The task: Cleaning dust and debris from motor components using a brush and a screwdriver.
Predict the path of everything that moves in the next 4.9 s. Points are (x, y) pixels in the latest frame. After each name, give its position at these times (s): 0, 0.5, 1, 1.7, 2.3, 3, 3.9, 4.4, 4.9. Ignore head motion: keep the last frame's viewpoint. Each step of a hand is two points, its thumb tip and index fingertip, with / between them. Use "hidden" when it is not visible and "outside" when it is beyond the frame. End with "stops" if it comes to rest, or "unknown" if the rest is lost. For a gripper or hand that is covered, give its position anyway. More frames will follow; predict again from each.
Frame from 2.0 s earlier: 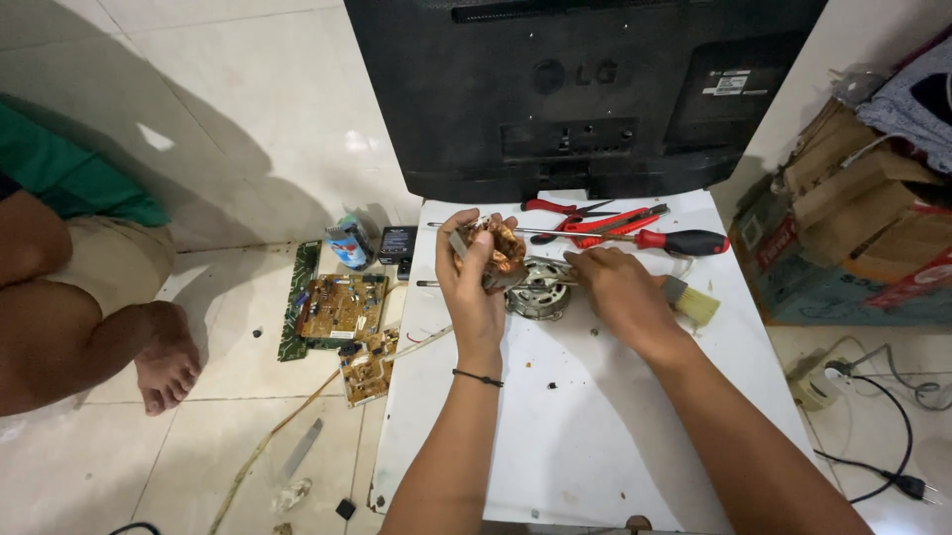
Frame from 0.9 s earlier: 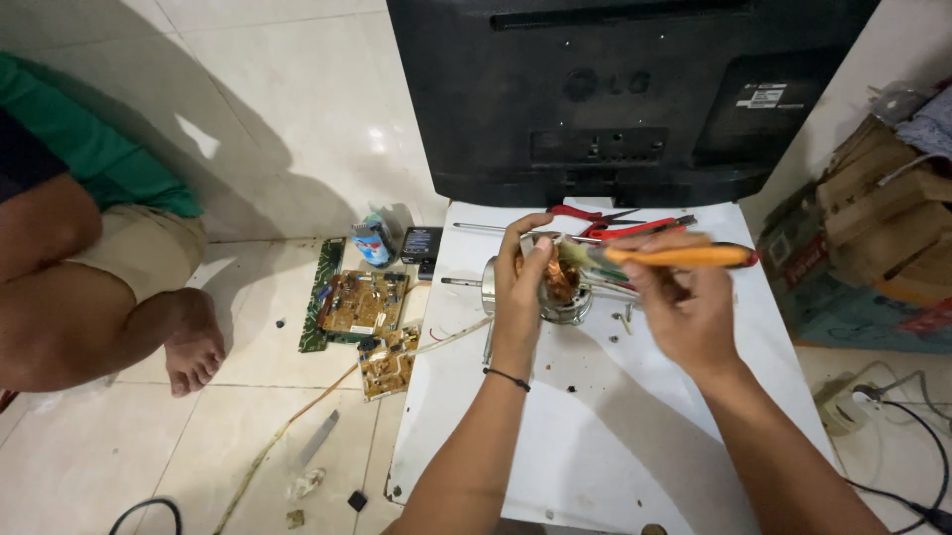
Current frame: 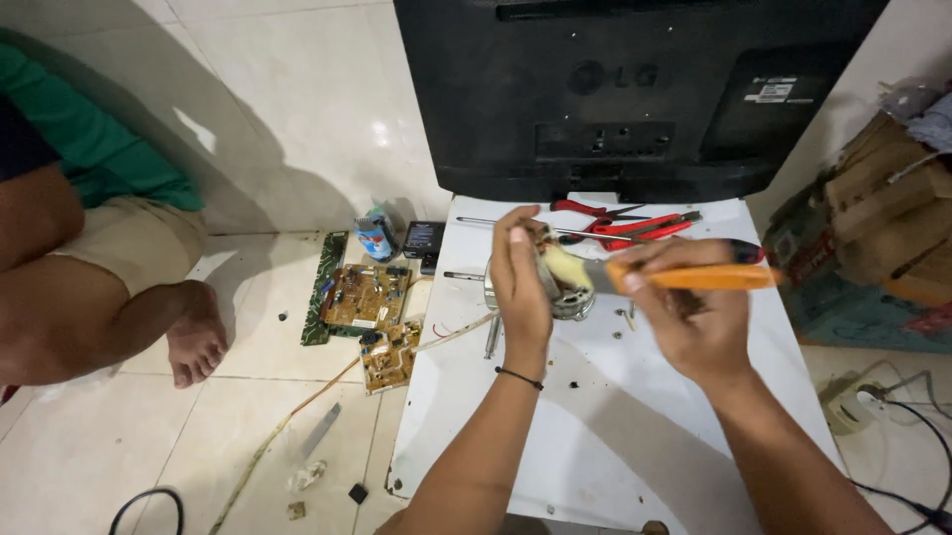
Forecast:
copper-wound motor stator: (543, 257) (534, 258) (538, 259) (555, 274) (576, 291) (572, 296) stops
orange-handled paintbrush: (654, 276) (657, 278) (654, 256) (711, 228) (695, 239) (684, 243) (713, 227) (654, 277) (670, 265)
left hand: (516, 231)/(537, 207) (497, 227)/(522, 205) (488, 229)/(533, 210) (515, 236)/(554, 226) (576, 253)/(596, 235) (565, 255)/(598, 233) (558, 254)/(592, 230) (571, 263)/(605, 238) (565, 259)/(603, 236)
right hand: (629, 274)/(655, 267) (625, 275)/(644, 271) (639, 251)/(657, 247) (705, 228)/(723, 213) (690, 241)/(698, 218) (678, 230)/(681, 212) (706, 216)/(715, 206) (604, 305)/(602, 278) (624, 282)/(622, 269)

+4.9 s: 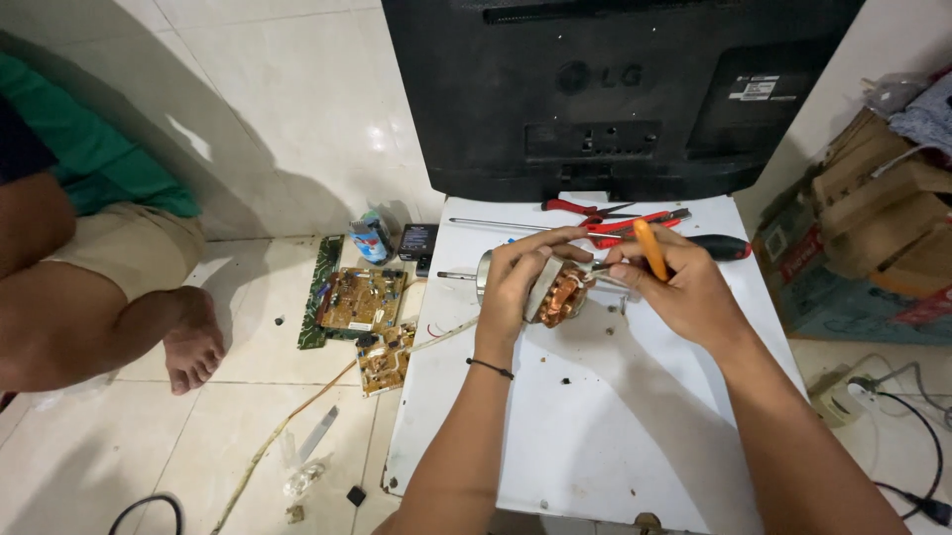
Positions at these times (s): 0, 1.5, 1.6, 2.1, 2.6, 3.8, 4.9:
copper-wound motor stator: (555, 290) (543, 275) (547, 276) (559, 277) (593, 270) (568, 261) (582, 278)
orange-handled paintbrush: (654, 259) (653, 256) (660, 248) (614, 270) (660, 278) (689, 239) (655, 276)
left hand: (553, 255)/(589, 232) (523, 241)/(558, 220) (528, 244)/(562, 223) (541, 245)/(570, 221) (581, 246)/(593, 220) (563, 264)/(572, 222) (564, 253)/(601, 248)
right hand: (611, 277)/(610, 264) (616, 272)/(617, 262) (611, 262)/(606, 247) (565, 315)/(572, 246) (599, 303)/(614, 239) (678, 241)/(692, 227) (601, 281)/(609, 262)

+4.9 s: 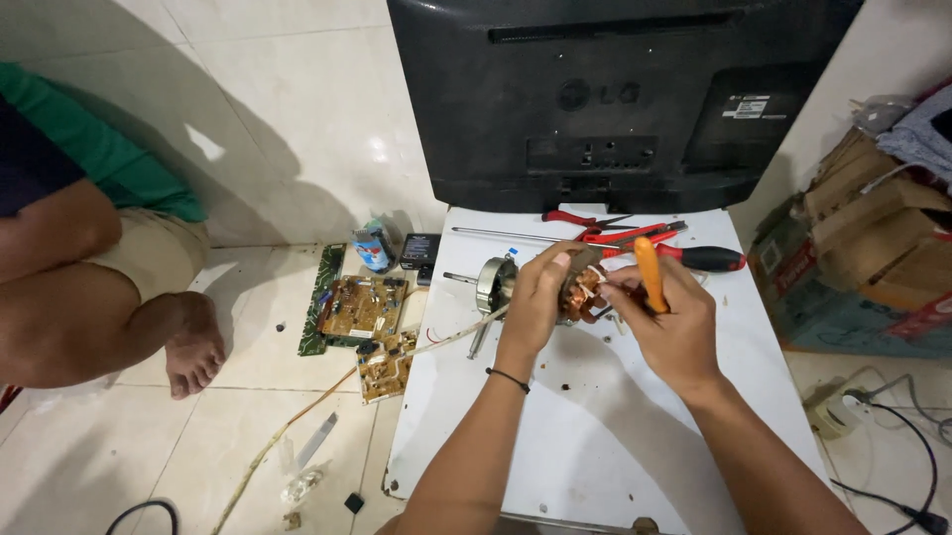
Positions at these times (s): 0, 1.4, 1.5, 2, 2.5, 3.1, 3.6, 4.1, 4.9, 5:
orange-handled paintbrush: (653, 285) (669, 274) (666, 274) (650, 289) (650, 298) (633, 295) (648, 298) (633, 298) (624, 287) (623, 289)
left hand: (565, 262)/(600, 257) (557, 251)/(576, 261) (550, 255)/(566, 267) (541, 241)/(572, 254) (559, 244)/(587, 259) (558, 245)/(583, 258) (561, 240)/(582, 258) (552, 248)/(576, 274) (558, 253)/(578, 289) (552, 250)/(574, 281)
right hand: (600, 289)/(609, 272) (614, 286)/(615, 272) (616, 284)/(615, 274) (602, 309)/(605, 296) (606, 291)/(608, 279) (607, 293)/(604, 292) (604, 289)/(611, 273) (605, 290)/(623, 281) (608, 297)/(618, 295) (605, 300)/(615, 298)

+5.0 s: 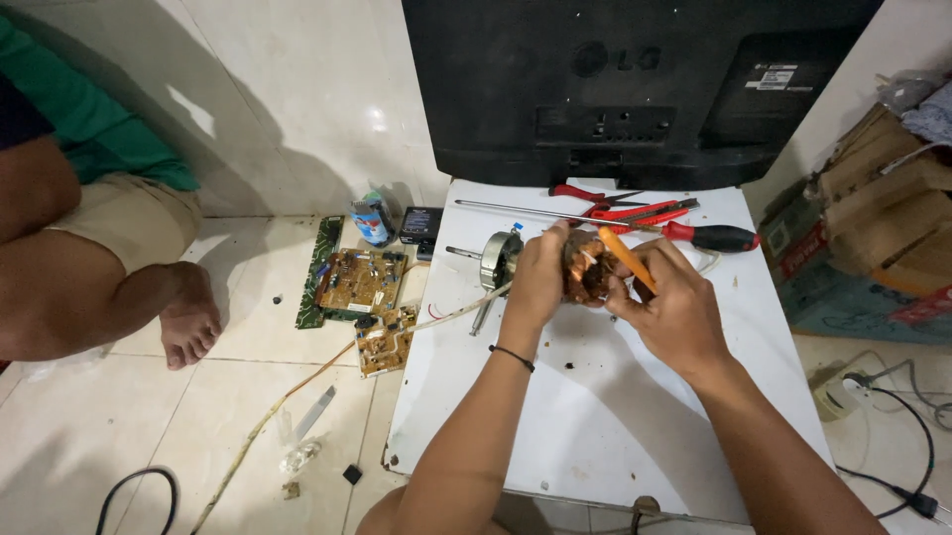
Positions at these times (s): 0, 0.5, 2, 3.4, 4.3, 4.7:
copper-wound motor stator: (588, 270) (578, 261) (590, 263) (596, 273) (603, 269) (617, 240)
orange-handled paintbrush: (635, 267) (657, 265) (661, 258) (716, 227) (649, 265) (657, 259)
left hand: (565, 224)/(585, 258) (554, 212)/(565, 221) (569, 230)/(580, 270) (575, 264)/(601, 233) (603, 253)/(600, 198) (639, 257)/(602, 193)
right hand: (616, 279)/(627, 276) (610, 272)/(625, 254) (611, 267)/(626, 257) (694, 230)/(710, 213) (619, 256)/(616, 267) (652, 226)/(637, 256)

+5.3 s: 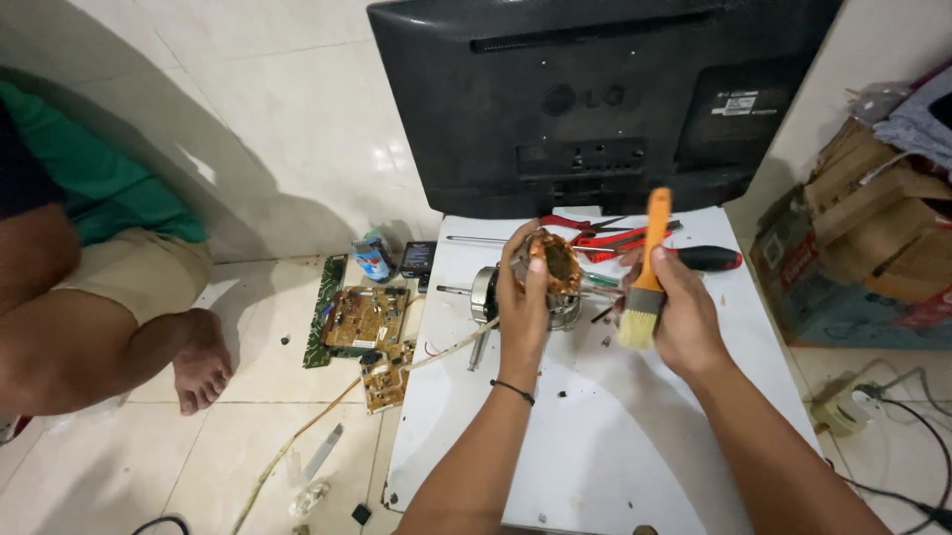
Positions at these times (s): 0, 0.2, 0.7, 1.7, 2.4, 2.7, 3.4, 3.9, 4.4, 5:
copper-wound motor stator: (549, 267) (554, 282) (547, 285) (560, 287) (568, 289) (578, 294) (573, 299) (564, 295) (540, 287) (533, 274)
orange-handled paintbrush: (649, 270) (677, 262) (656, 273) (674, 256) (691, 251) (697, 245) (683, 250) (666, 252) (649, 266) (655, 269)
left hand: (539, 254)/(534, 221) (538, 255)/(545, 228) (531, 255)/(549, 230) (537, 255)/(567, 239) (558, 269)/(582, 245) (562, 277)/(587, 244) (562, 291)/(582, 242) (538, 283)/(568, 236) (493, 258)/(549, 225) (490, 253)/(529, 224)
right hand: (661, 247)/(625, 261) (675, 249)/(662, 245) (659, 260)/(640, 257) (662, 253)/(647, 245) (686, 244)/(673, 237) (691, 237)/(678, 232) (683, 242)/(673, 237) (667, 244)/(662, 238) (655, 253)/(653, 248) (644, 262)/(642, 254)

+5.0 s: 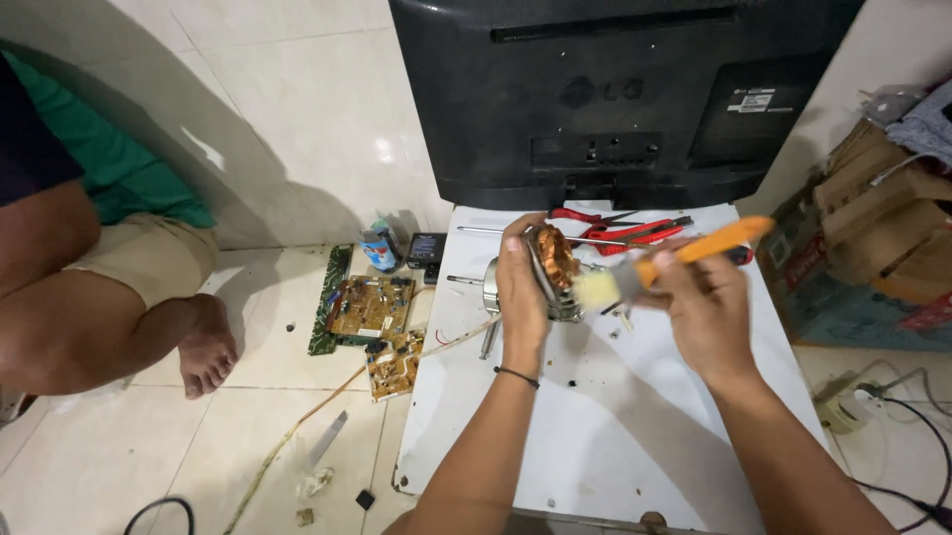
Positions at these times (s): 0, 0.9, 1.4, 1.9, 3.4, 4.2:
copper-wound motor stator: (549, 263) (532, 256) (526, 257) (541, 262) (553, 274) (562, 277)
orange-handled paintbrush: (671, 260) (663, 295) (658, 294) (671, 258) (673, 260) (697, 252)
left hand: (507, 240)/(546, 212) (500, 244)/(524, 211) (473, 237)/(530, 209) (502, 231)/(557, 216) (515, 237)/(566, 229) (530, 243)/(575, 233)
right hand: (661, 253)/(658, 245) (617, 289)/(625, 282) (613, 289)/(620, 287) (653, 253)/(650, 254) (656, 253)/(649, 254) (677, 242)/(673, 236)

